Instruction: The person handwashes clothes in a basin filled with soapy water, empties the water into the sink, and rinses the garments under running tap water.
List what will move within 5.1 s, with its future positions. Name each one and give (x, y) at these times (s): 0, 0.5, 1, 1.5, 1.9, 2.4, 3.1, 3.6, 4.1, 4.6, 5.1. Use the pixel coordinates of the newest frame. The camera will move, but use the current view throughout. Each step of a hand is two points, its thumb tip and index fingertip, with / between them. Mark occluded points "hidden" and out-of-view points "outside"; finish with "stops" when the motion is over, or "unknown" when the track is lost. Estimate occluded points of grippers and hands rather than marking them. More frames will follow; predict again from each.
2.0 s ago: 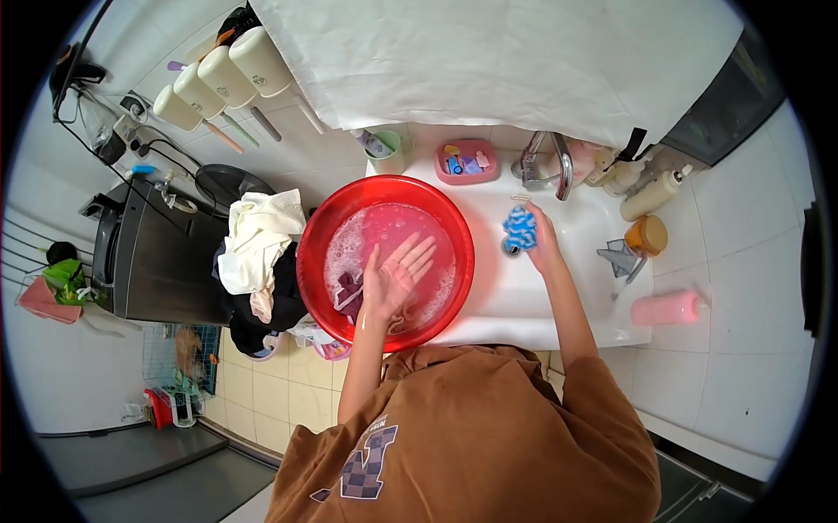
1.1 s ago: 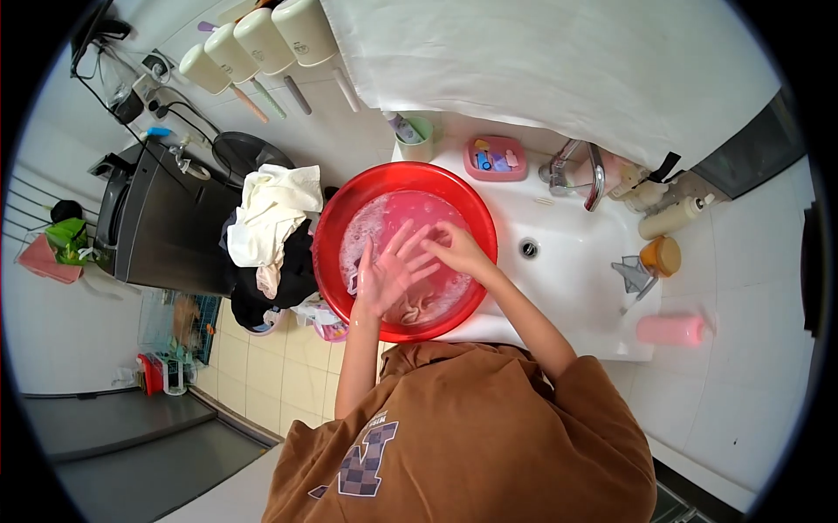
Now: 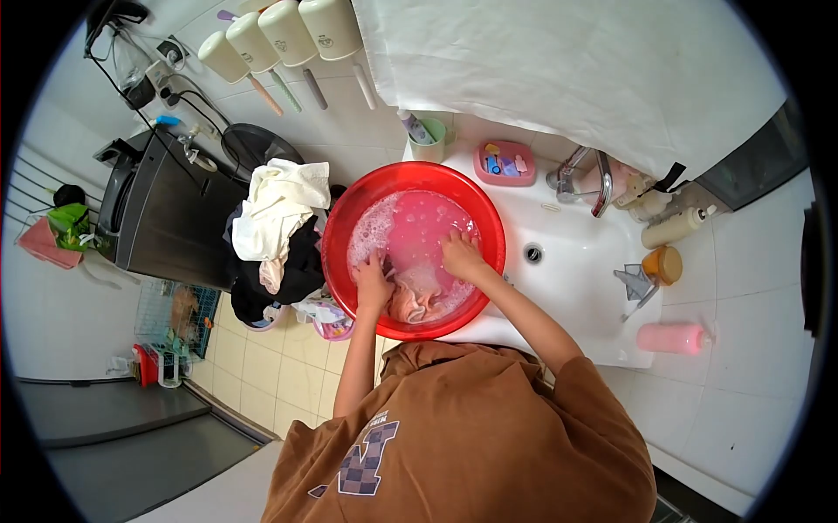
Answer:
maroon garment with pale trim: (386, 268) (398, 261) (403, 243) (404, 246) (402, 251) (396, 265) (399, 247) (399, 252) (381, 268) (407, 257) (401, 257)
left hand: (389, 280)/(381, 251) (396, 246)/(397, 237) (383, 234)/(382, 222) (378, 240)/(375, 237) (401, 264)/(395, 249) (380, 244)/(399, 240) (394, 254)/(380, 242) (381, 254)/(379, 251) (371, 254)/(389, 244) (382, 245)/(387, 239) (379, 259)/(389, 258)
right hand: (449, 258)/(442, 239) (409, 261)/(402, 235) (423, 244)/(427, 233) (428, 244)/(430, 233) (428, 253)/(424, 242) (371, 285)/(383, 275) (418, 248)/(426, 230) (416, 236)/(411, 228) (353, 299)/(369, 290) (418, 231)/(427, 228) (425, 268)/(406, 242)

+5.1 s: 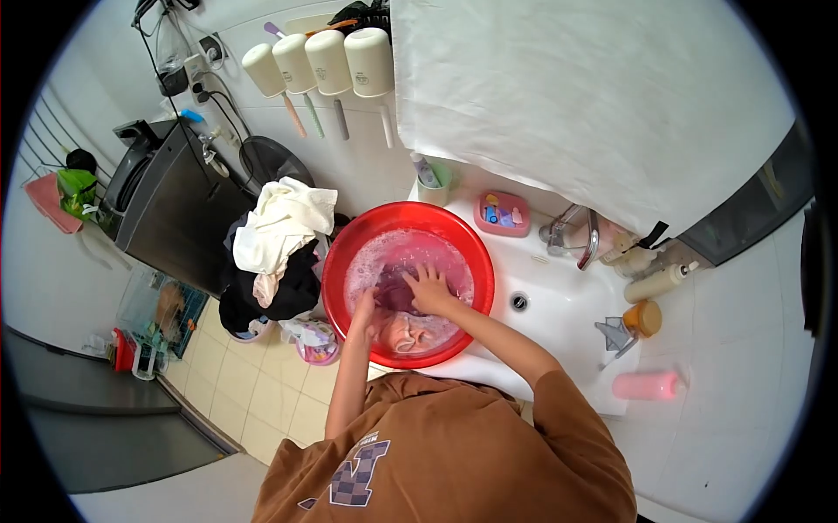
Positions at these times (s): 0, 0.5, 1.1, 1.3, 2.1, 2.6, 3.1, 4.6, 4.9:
maroon garment with pale trim: (395, 289) (390, 293) (391, 283) (402, 279) (418, 303) (425, 312) (435, 318) (497, 309) (497, 309)
peach garment: (406, 333) (406, 333) (406, 333) (406, 333) (406, 333) (406, 333) (406, 333) (434, 289) (426, 292)
left hand: (375, 289)/(384, 289) (366, 284)/(389, 280) (379, 276)/(389, 272) (381, 273)/(393, 272) (407, 264)/(418, 280) (417, 270)/(413, 278) (427, 278)/(427, 283) (430, 283)/(431, 276) (407, 284)/(408, 271)
right hand: (416, 303)/(402, 276) (396, 286)/(392, 279) (383, 286)/(391, 269) (390, 280)/(399, 271) (419, 272)/(411, 276) (423, 276)/(419, 277) (433, 281)/(419, 286) (444, 289)/(441, 282) (433, 284)/(434, 278)

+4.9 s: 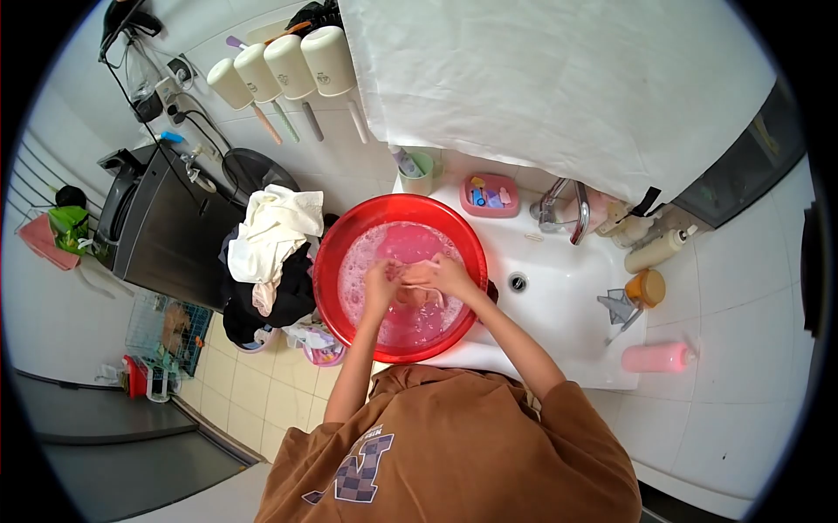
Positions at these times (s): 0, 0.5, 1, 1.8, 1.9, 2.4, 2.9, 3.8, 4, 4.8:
peach garment: (418, 284) (408, 287) (403, 253) (407, 277) (402, 278) (384, 282) (399, 270) (406, 298) (407, 301) (404, 290)
left hand: (398, 278)/(398, 265) (402, 294)/(392, 287) (385, 240)/(385, 231) (387, 273)/(376, 263) (390, 281)/(374, 267) (392, 272)/(399, 270) (391, 262)/(408, 263) (397, 308)/(386, 301) (395, 300)/(388, 300) (393, 264)/(408, 267)
right hand: (424, 275)/(425, 268) (416, 294)/(421, 274) (432, 242)/(431, 236) (424, 278)/(428, 260) (418, 284)/(416, 264) (380, 286)/(383, 284) (392, 271)/(400, 286) (412, 290)/(405, 284) (407, 281)/(397, 273) (390, 286)/(400, 295)

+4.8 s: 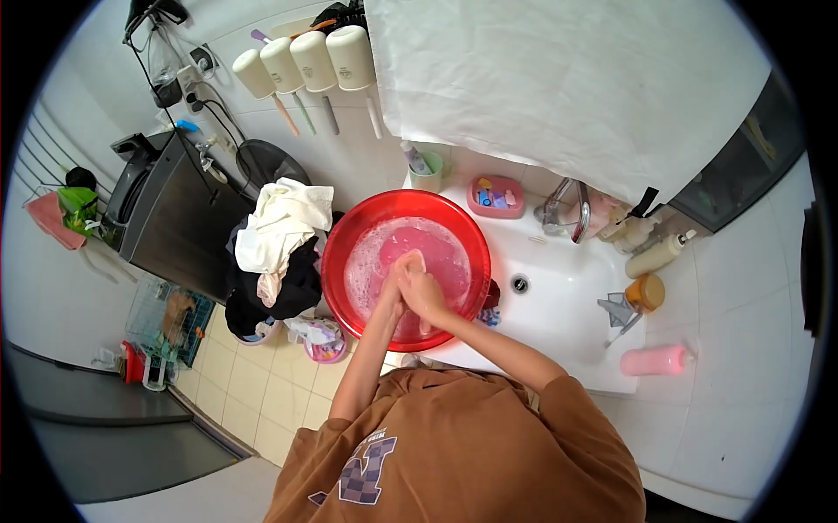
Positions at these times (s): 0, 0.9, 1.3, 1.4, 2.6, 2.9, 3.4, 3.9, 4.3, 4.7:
peach garment: (414, 267) (417, 285) (412, 287) (402, 289) (407, 269) (412, 280) (463, 275) (525, 319) (527, 311) (527, 311)
left hand: (400, 256)/(415, 260) (399, 294)/(395, 278) (383, 273)/(391, 282) (379, 271)/(400, 277) (392, 255)/(403, 265) (405, 257)/(411, 273) (462, 255)/(453, 257) (527, 319)/(525, 318) (495, 312)/(495, 291) (499, 317)/(488, 298)
right hand: (397, 275)/(405, 286) (431, 295)/(423, 261) (414, 289)/(404, 264) (400, 285)/(390, 274) (401, 258)/(409, 259) (418, 258)/(411, 270) (475, 250)/(464, 254) (540, 311)/(533, 307) (558, 263)/(567, 253) (568, 220)/(568, 228)

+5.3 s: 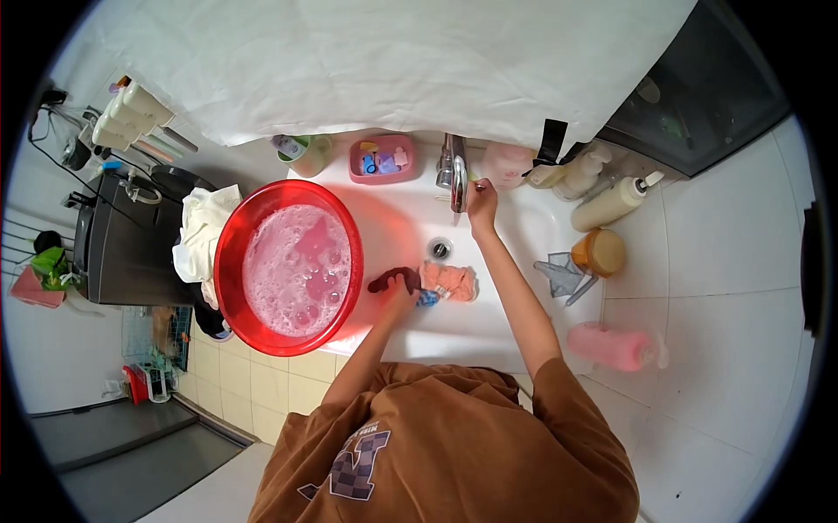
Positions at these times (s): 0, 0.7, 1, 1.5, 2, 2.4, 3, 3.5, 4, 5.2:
blue patterned cloth: (427, 299) (427, 299) (427, 299) (427, 299) (427, 299) (427, 299) (427, 299) (430, 297) (413, 237) (403, 244)
maroon garment with pale trim: (397, 278) (409, 267) (411, 267) (411, 267) (464, 254) (458, 259) (438, 268) (428, 268) stops
peach garment: (449, 281) (448, 281) (448, 281) (448, 282) (485, 277) (477, 282) (474, 282) (486, 277) (460, 265) (470, 259)
left hand: (417, 292)/(401, 279) (424, 279)/(414, 273) (425, 284)/(414, 275) (424, 285)/(420, 269) (459, 249)/(455, 246) (459, 246)/(454, 244) (431, 261)/(433, 252) (424, 290)/(418, 283) (413, 255)/(408, 249) (423, 302)/(412, 271)
right hand: (467, 180)/(470, 187) (442, 269)/(438, 250) (445, 272)/(444, 252) (444, 271)/(449, 254) (497, 270)/(502, 270) (477, 283)/(482, 273) (464, 257)/(462, 257) (469, 295)/(464, 274) (460, 255)/(464, 241) (458, 300)/(454, 278)

